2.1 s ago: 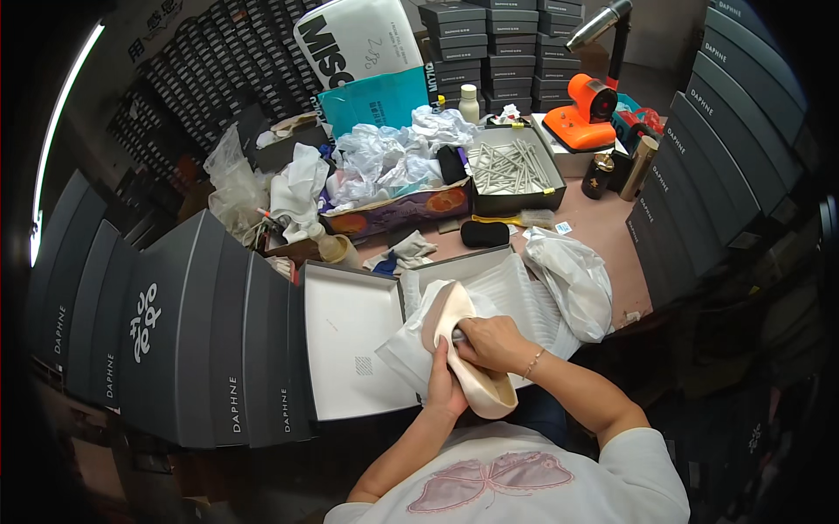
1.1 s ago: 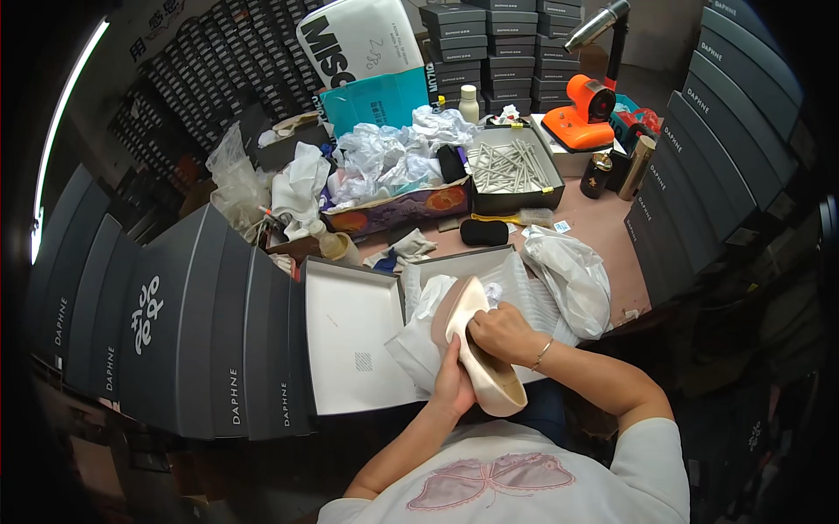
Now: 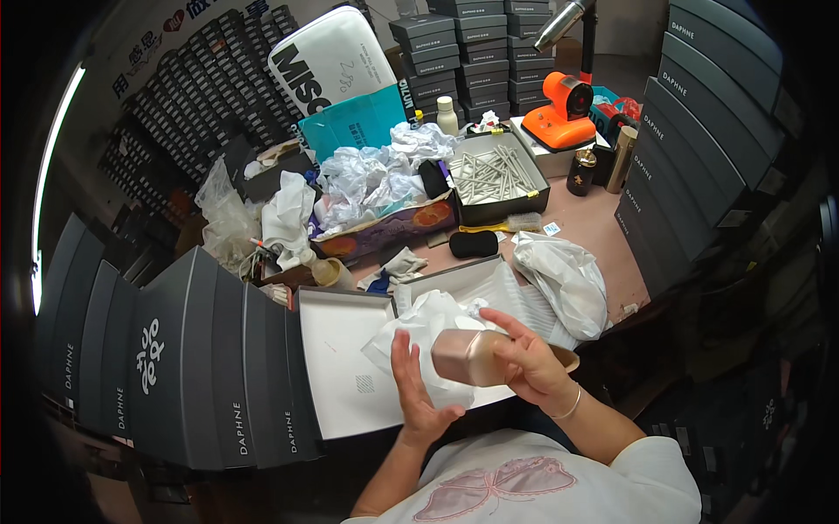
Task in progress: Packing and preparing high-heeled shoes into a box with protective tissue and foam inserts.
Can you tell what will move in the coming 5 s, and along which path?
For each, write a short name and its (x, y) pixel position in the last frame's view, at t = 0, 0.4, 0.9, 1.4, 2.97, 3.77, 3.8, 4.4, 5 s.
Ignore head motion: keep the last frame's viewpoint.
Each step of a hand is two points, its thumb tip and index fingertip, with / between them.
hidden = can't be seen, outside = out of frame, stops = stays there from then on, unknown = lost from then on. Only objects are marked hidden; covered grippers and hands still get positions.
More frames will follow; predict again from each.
champagne satin high-heeled shoe: (492, 358) (508, 387) (478, 409) (450, 429) (434, 408) (461, 412) (462, 412) (437, 412) (452, 409)
white cardboard toe insert: (468, 324) (468, 324) (468, 324) (468, 324) (468, 324) (443, 380) (442, 381) (424, 394) hidden
left hand: (466, 411)/(392, 339) (471, 413)/(441, 381) (456, 353)/(448, 350) (426, 368)/(419, 374) (371, 390)/(406, 373) (401, 384)/(444, 372) (402, 388)/(444, 375) (387, 386)/(435, 376) (396, 395)/(430, 375)
right hand: (499, 345)/(480, 316) (479, 407)/(454, 371) (501, 453)/(479, 410) (435, 435)/(434, 420) (473, 377)/(468, 361) (465, 407)/(463, 396) (460, 403)/(460, 392) (485, 365)/(488, 353) (435, 377)/(396, 341)

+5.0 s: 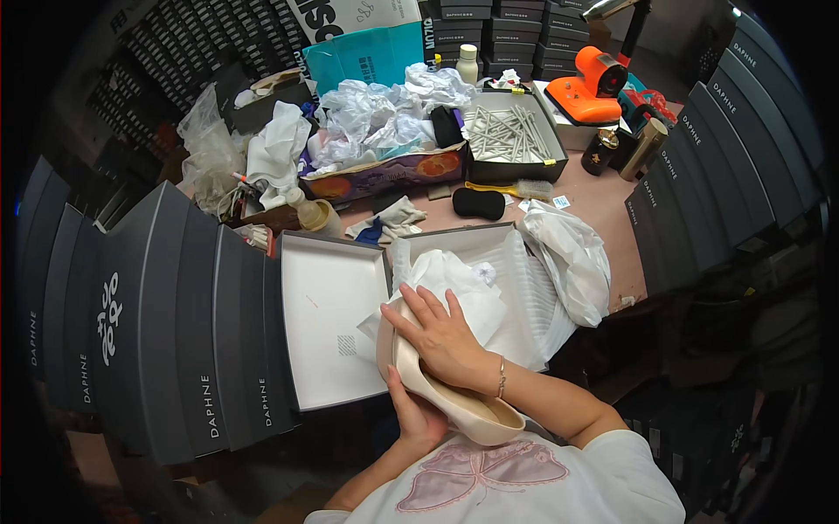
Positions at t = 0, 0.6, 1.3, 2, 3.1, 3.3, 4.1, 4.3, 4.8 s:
champagne satin high-heeled shoe: (443, 386) (439, 378) (432, 375) (424, 372) (472, 367) (495, 359) (478, 287) stops
white fabric shoe bag: (569, 261) (569, 261) (569, 261) (569, 261) (569, 261) (569, 261) (525, 211) (381, 279) (405, 311)
white fabric shoe bag: (452, 286) (452, 286) (452, 312) (439, 342) stops
crumpled tissue paper ball: (484, 272) (484, 272) (484, 272) (468, 209) (478, 348) hidden hidden hidden hidden
white foam toe insert: (461, 338) (440, 352) (424, 343) (417, 351) (468, 333) hidden hidden hidden hidden
left hand: (385, 369)/(420, 345) (385, 371)/(426, 352) (378, 357)/(416, 340) (371, 362)/(406, 347) (419, 346)/(464, 330) (443, 327)/(488, 316) (498, 328)/(504, 293) (422, 332)/(448, 312) (376, 360)/(392, 344)
right hand: (428, 350)/(389, 308) (438, 360)/(450, 349) (486, 268)/(475, 253) (473, 213)/(468, 198) (475, 370)/(492, 339) (489, 326)/(500, 264) (551, 260)/(553, 230) (471, 365)/(470, 330) (486, 402)/(484, 392)

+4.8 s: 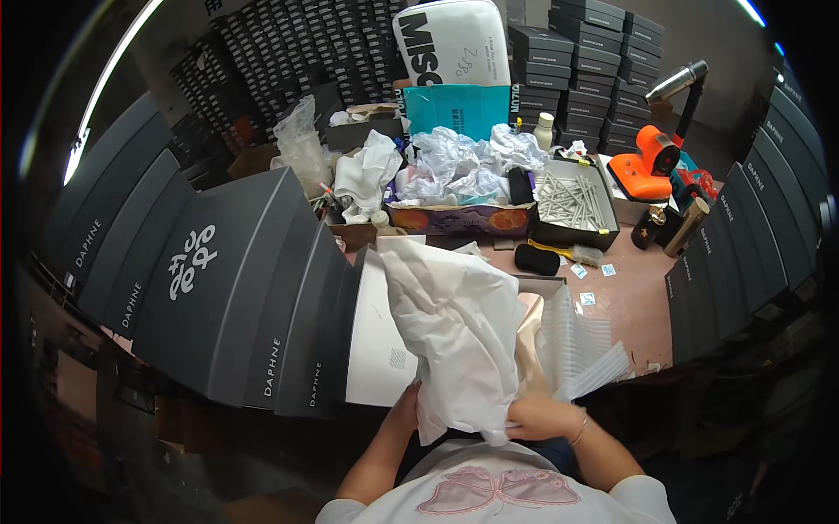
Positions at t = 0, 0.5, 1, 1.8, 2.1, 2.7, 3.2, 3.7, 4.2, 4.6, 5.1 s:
champagne satin high-heeled shoe: hidden hidden (570, 313) (469, 329) (479, 318) (416, 313) (463, 365) (468, 388) (453, 386) (445, 384) (446, 389)
white fabric shoe bag: (455, 338) (508, 375) (414, 305) stops
white foam toe insert: hidden hidden hidden hidden hidden hidden (449, 340) (447, 354) (444, 369) (457, 368) hidden
left hand: (419, 375)/(434, 367) (396, 365)/(413, 360) (433, 371)/(430, 364) (474, 352)/(470, 326) (493, 351)/(434, 296) (376, 311)/(432, 298) (422, 342)/(464, 334) (434, 365)/(467, 361) (415, 360)/(453, 356) (405, 364)/(440, 357) (415, 369)/(445, 360)
right hand: (510, 432)/(510, 424) (594, 423)/(561, 366) (581, 379)/(597, 341) (490, 364)/(490, 355) (485, 364)/(480, 352) (527, 345)/(537, 343) (470, 348)/(473, 342) (474, 374)/(474, 371) (464, 376)/(467, 359) (470, 376)/(471, 357) (448, 377)/(451, 373)

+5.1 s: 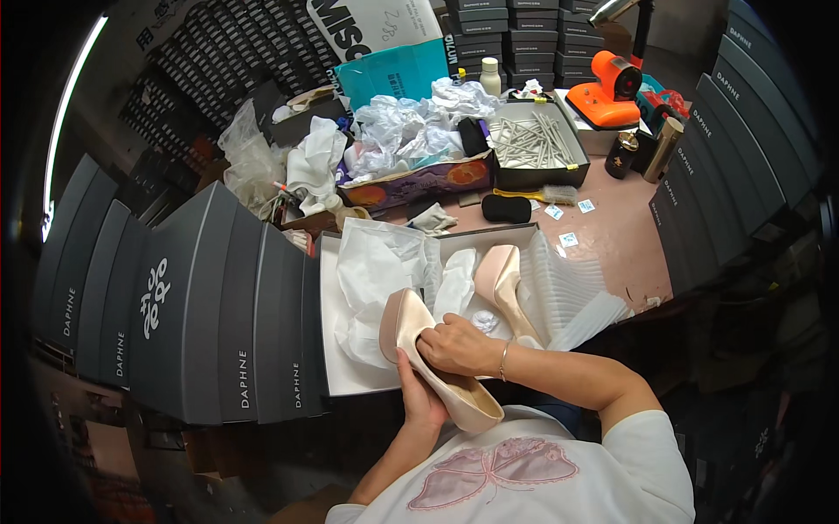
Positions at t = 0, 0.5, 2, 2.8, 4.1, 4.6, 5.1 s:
champagne satin high-heeled shoe: (433, 363) (424, 338) (471, 402) (473, 415) (447, 380) (450, 368) (452, 371)
white cardboard toe insert: hidden hidden (493, 335) (493, 335) (484, 330) (457, 375) hidden
left hand: (395, 349)/(427, 333) (380, 345)/(419, 321) (412, 338)/(428, 348) (408, 358)/(420, 357) (397, 357)/(457, 348) (406, 349)/(459, 342) (414, 351)/(457, 343)
right hand: (431, 350)/(434, 346) (459, 341)/(462, 288) (438, 390)/(431, 363) (477, 430)/(456, 417) (493, 332)/(485, 328) (497, 396)/(487, 382) (474, 378)/(467, 371)

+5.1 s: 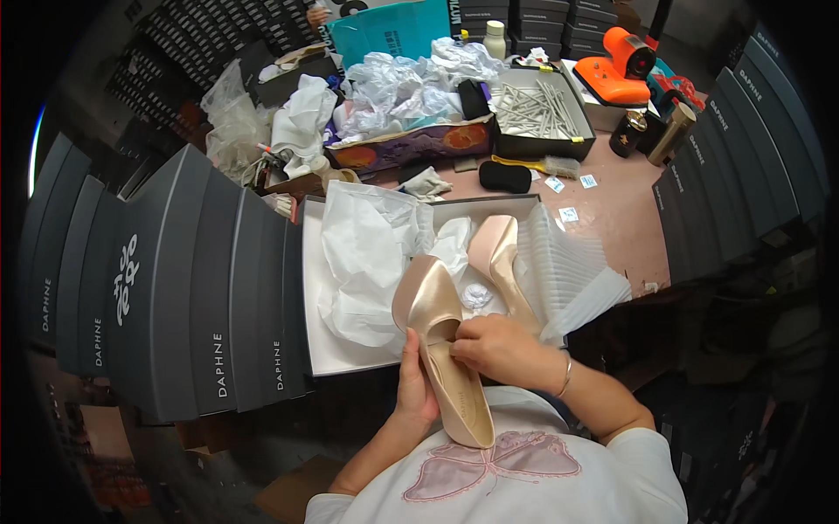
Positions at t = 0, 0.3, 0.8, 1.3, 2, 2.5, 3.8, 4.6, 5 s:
champagne satin high-heeled shoe: (443, 351) (434, 348) (449, 344) (424, 338) (438, 335) (433, 331) (426, 333) (339, 343) (525, 315)
crumpled tissue paper ball: (476, 296) (476, 296) (474, 297) (473, 298) (431, 322) (436, 329) hidden hidden hidden
white foam toe insert: hidden (481, 335) (453, 332) (415, 313) (428, 308) hidden (426, 314) (491, 293) (534, 278)
left hand: (403, 329)/(449, 320) (391, 327)/(445, 321) (421, 331)/(450, 316) (396, 328)/(435, 317) (414, 330)/(435, 315) (423, 331)/(432, 311) (407, 329)/(442, 320) (322, 329)/(392, 304) (498, 308)/(523, 298)
right hand: (466, 359)/(459, 351) (511, 340)/(504, 334) (463, 329)/(458, 309) (481, 302)/(467, 270) (445, 343)/(430, 319) (445, 342)/(434, 315) (491, 281)/(491, 258) (467, 368)/(455, 342) (533, 336)/(532, 321)

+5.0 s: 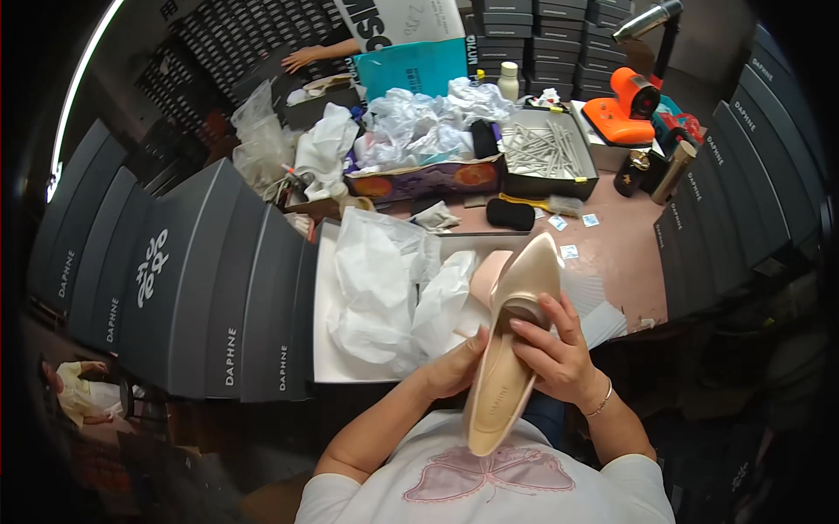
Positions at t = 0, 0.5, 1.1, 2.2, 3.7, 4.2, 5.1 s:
champagne satin high-heeled shoe: (490, 279) (517, 307) (472, 300) (491, 294) (477, 298) stops
champagne satin high-heeled shoe: (514, 341) (642, 324) (528, 299) (549, 293) (560, 309) stops
left hand: (488, 332)/(514, 326) (497, 311)/(512, 295) (468, 309)/(472, 285) (493, 292)/(492, 269) (521, 371)/(552, 373) (523, 394)/(551, 366) (520, 398)/(547, 366)
right hand: (521, 361)/(519, 345) (622, 328)/(638, 307) (528, 314)/(520, 290) (578, 283)/(537, 275) (581, 318)/(557, 297) stops

